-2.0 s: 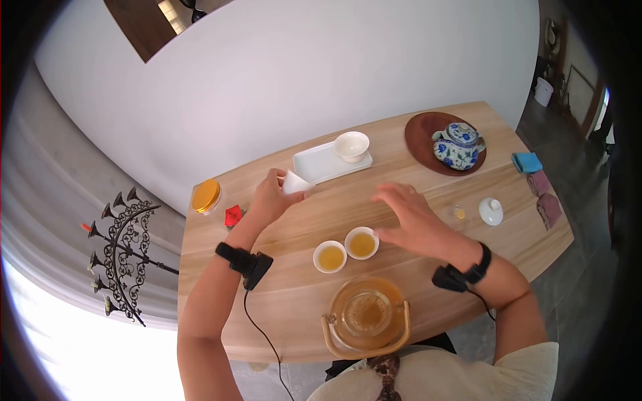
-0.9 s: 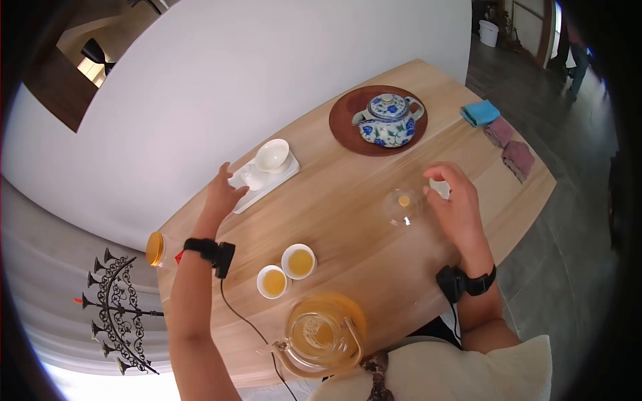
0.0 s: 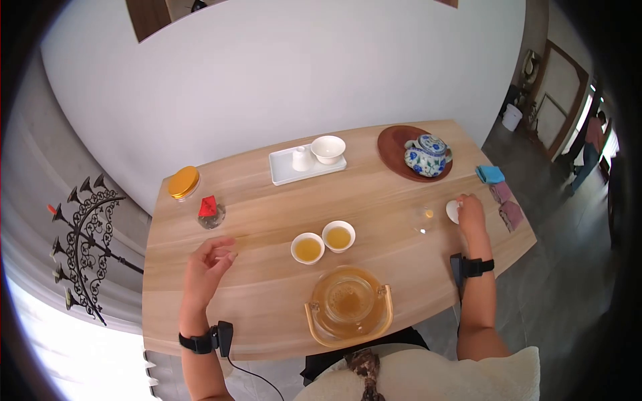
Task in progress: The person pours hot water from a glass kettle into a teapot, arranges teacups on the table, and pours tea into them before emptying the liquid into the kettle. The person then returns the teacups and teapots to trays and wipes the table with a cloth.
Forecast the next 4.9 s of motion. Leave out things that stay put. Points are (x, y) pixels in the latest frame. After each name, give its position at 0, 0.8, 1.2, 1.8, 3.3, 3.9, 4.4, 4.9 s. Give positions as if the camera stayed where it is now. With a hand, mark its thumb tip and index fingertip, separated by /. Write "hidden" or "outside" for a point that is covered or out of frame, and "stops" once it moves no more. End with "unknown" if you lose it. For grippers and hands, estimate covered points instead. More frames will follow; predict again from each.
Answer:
small white teacup: (308, 249) (308, 249) (308, 249) (308, 249) (318, 274) (326, 287) (350, 282) (361, 279)
small white teacup: (338, 237) (338, 237) (338, 237) (338, 237) (372, 263) (376, 274) (376, 280) (373, 284)
white gaiwan lid: (454, 211) (323, 146) (324, 146) (330, 145) stops
left hand: (233, 256)/(231, 241) (239, 229)/(247, 231) (239, 229)/(247, 231) (263, 243)/(261, 234) (315, 298)/(319, 258) (312, 306)/(333, 265) (323, 304)/(366, 264) (340, 298)/(370, 263)
right hand: (461, 209)/(458, 201) (329, 138)/(321, 138) (330, 145)/(323, 138) (375, 244)/(365, 225) (380, 278)/(371, 246) (390, 273)/(377, 252) (388, 277)/(375, 265) (374, 285)/(370, 277)

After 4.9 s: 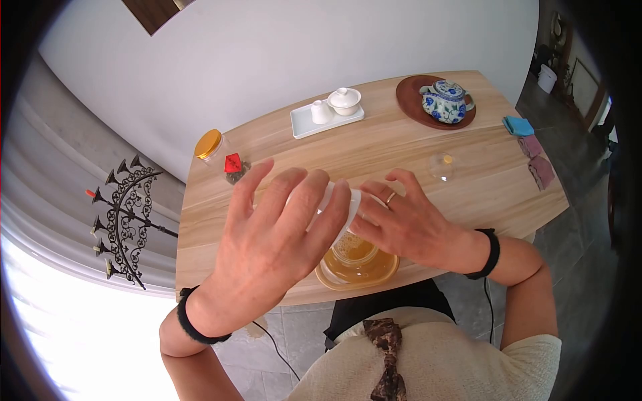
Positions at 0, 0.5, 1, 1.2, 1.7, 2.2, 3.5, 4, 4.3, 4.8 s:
small white teacup: (339, 208) (316, 190) (272, 138) (273, 130) (301, 110) (303, 112) stops
small white teacup: (362, 219) (348, 226) (381, 168) (391, 162) (392, 173) (392, 174) (295, 103) (302, 108) stops
left hand: (311, 221)/(335, 184) (283, 210)/(315, 168) (280, 148)/(269, 132) (280, 127)/(267, 124) (295, 115)/(297, 101) (292, 114)/(297, 98) (299, 102)/(282, 96) (304, 114)/(295, 99) (306, 107)/(291, 87) (285, 236)/(287, 217)
right hand: (368, 223)/(362, 213) (365, 227)/(358, 221) (382, 196)/(379, 160) (386, 186)/(387, 158) (394, 193)/(396, 158) (393, 194)/(396, 158) (395, 194)/(395, 171) (393, 199)/(392, 182) (395, 192)/(394, 176) (409, 169)/(411, 166)

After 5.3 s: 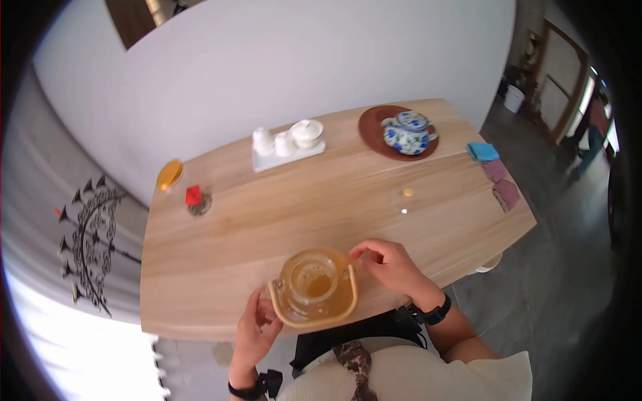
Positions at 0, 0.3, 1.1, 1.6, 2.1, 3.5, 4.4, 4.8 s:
glass kettle with bamboo handle: (314, 286) (314, 286) (314, 286) (314, 286) (314, 286) (314, 276) (374, 87) (390, 101)
glass kettle lid: (404, 198) (404, 198) (401, 196) (294, 280) (292, 285) (309, 261) (375, 68) (392, 89)
left hand: (281, 319)/(263, 286) (292, 317)/(268, 282) (295, 316)/(269, 282) (295, 316)/(268, 282) (293, 318)/(266, 282) (268, 314)/(262, 305) (266, 304)/(265, 300) (267, 301)/(265, 296)
right hand: (361, 265)/(355, 258) (360, 273)/(354, 261) (405, 193)/(400, 187) (315, 279)/(294, 272) (326, 297)/(305, 285) (300, 245)/(315, 229) (369, 49)/(372, 46) (390, 73)/(391, 69)

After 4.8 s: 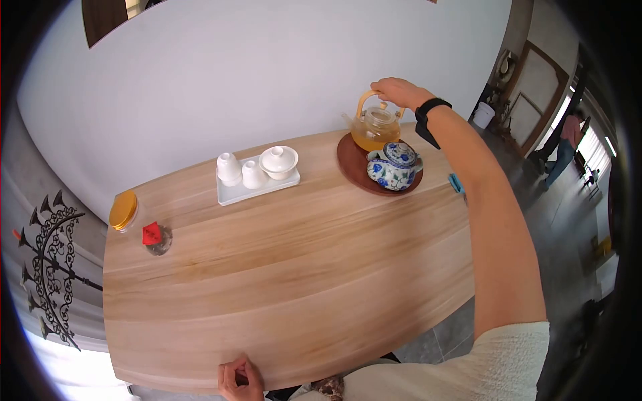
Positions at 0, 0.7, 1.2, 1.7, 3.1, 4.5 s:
glass kettle with bamboo handle: (376, 128) (374, 133) (374, 134) (373, 135) (370, 147) (370, 147)
left hand: (247, 361)/(245, 357) (247, 361)/(245, 358) (249, 363)/(247, 360) (250, 365)/(248, 363) (241, 372)/(221, 364) unknown
right hand: (380, 97)/(381, 93) (381, 103)/(381, 98) (390, 120)/(385, 115) (395, 132)/(388, 130) (347, 317)/(344, 318) (374, 305)/(370, 301)

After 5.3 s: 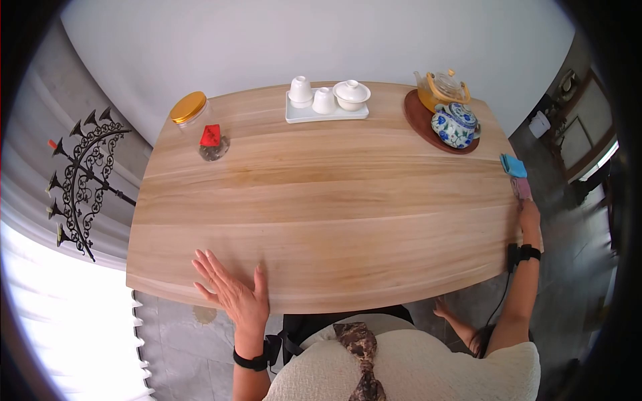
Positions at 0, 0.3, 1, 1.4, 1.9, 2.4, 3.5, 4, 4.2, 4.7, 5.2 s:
folded mauve cloth: (525, 208) (485, 186) (385, 245) (358, 264) (237, 268) (417, 232) (331, 208) (423, 219) (272, 244) (286, 194) (454, 203)
left hand: (255, 268)/(206, 252) (254, 267)/(207, 252) (252, 268)/(209, 252) (251, 269)/(209, 252) (220, 284)/(197, 265) (223, 279)/(200, 263) (223, 279)/(200, 264) (227, 278)/(201, 261) stops
right hand: (520, 206)/(524, 202) (504, 181)/(502, 177) (391, 280)/(390, 246) (356, 310)/(351, 259) (255, 310)/(231, 273) (413, 269)/(416, 227) (337, 250)/(326, 211) (421, 255)/(421, 214) (304, 286)/(272, 252) (291, 235)/(281, 197) (439, 232)/(451, 195)

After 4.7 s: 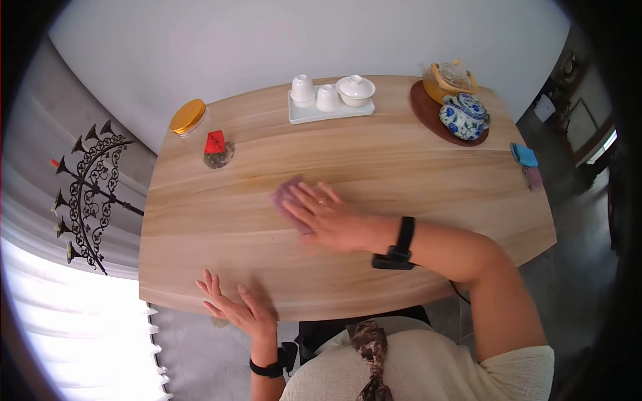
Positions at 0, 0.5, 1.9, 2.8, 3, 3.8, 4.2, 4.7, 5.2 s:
folded mauve cloth: (295, 204) (467, 199) (471, 181) (356, 184) (443, 176) (284, 278) (252, 215) (479, 176) (499, 224)
left hand: (240, 287)/(213, 275) (242, 286)/(216, 272) (241, 285)/(210, 273) (243, 284)/(210, 273) (243, 283)/(211, 273) (230, 301)/(201, 286) (224, 306)/(197, 293) (231, 299)/(202, 287) (234, 296)/(204, 283)
right hand: (303, 241)/(290, 203) (453, 228)/(464, 189) (451, 204)/(469, 173) (354, 228)/(351, 187) (430, 203)/(440, 170) (305, 324)/(281, 284) (264, 251)/(250, 219) (468, 196)/(476, 172) (486, 241)/(496, 219)

